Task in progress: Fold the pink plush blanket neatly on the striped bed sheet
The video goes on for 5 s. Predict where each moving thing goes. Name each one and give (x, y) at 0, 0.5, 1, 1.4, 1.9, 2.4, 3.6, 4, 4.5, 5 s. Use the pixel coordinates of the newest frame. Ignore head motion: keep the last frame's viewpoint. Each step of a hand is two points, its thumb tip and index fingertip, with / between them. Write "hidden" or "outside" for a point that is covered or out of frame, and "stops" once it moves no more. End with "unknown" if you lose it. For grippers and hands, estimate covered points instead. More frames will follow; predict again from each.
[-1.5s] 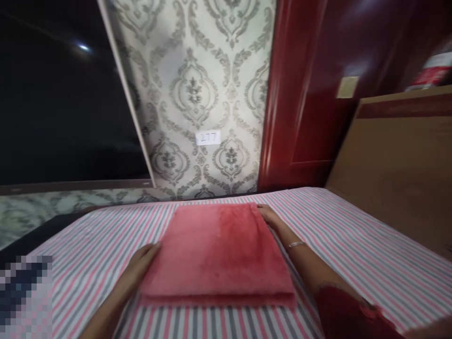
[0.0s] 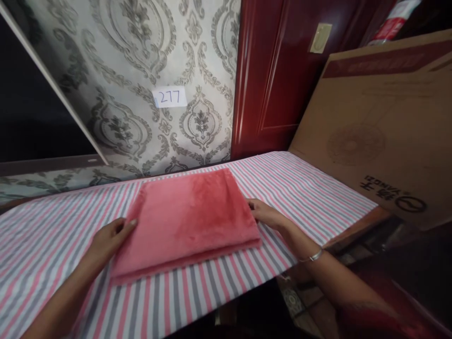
left hand: (142, 214)/(130, 228) (128, 264)/(125, 260) unknown
right hand: (239, 216)/(235, 213) (252, 223)/(252, 223) (255, 237)/(251, 231) (257, 234)/(255, 231) (256, 236)/(257, 238) (254, 233)/(260, 242) (209, 216)/(203, 200) (204, 202)/(200, 187) (208, 259)/(192, 240) (179, 220)/(169, 202)

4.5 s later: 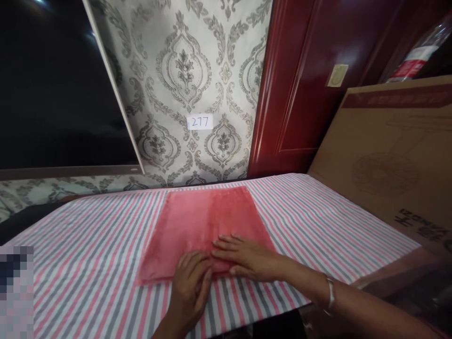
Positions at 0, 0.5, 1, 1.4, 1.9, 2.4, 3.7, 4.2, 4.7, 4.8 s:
pink plush blanket: (208, 230) (210, 230) (211, 231) (213, 230) (212, 232) (211, 236) (206, 232) (207, 215) (210, 225) (211, 242)
left hand: (205, 270)/(214, 262) (213, 198)/(216, 193) (210, 203)/(217, 201) (216, 212)/(217, 201) (203, 203)/(199, 193) (192, 205)/(188, 197) (181, 197)/(178, 205) (172, 181)/(168, 180) unknown
right hand: (226, 271)/(211, 250) (199, 229)/(192, 211) (200, 246)/(191, 226) (215, 301)/(191, 273) (220, 193)/(222, 186) (225, 198)/(227, 195) (240, 196)/(246, 196) (245, 185)/(245, 183) (268, 229)/(267, 221) (274, 253)/(270, 245)

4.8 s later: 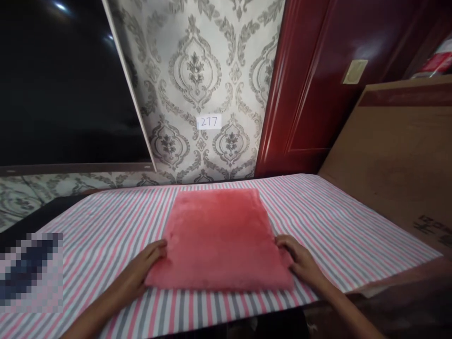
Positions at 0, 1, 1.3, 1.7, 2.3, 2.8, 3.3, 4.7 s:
left hand: (156, 267)/(167, 252) (206, 197)/(198, 185) (207, 204)/(199, 195) (203, 203)/(199, 196) (198, 212)/(192, 203) (200, 224)/(195, 210) (201, 223)/(195, 210) (232, 202)/(232, 193)
right hand: (279, 252)/(276, 244) (234, 192)/(236, 183) (229, 203)/(233, 195) (231, 203)/(234, 195) (228, 201)/(231, 193) (215, 216)/(214, 204) (244, 207)/(245, 196) (250, 246)/(242, 242)

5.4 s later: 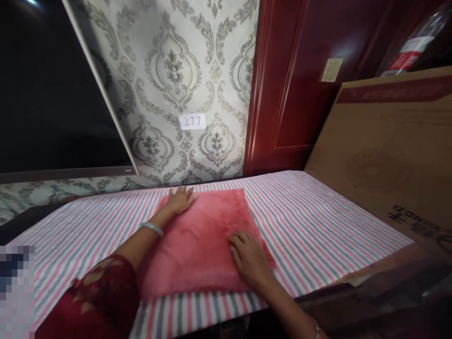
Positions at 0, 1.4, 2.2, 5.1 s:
pink plush blanket: (205, 239) (203, 236) (201, 234) (217, 240)
left hand: (198, 198)/(195, 190) (177, 261)/(180, 237) unknown
right hand: (234, 245)/(227, 240) (221, 259)/(220, 235) (258, 224)/(255, 219) (239, 215)/(239, 214)

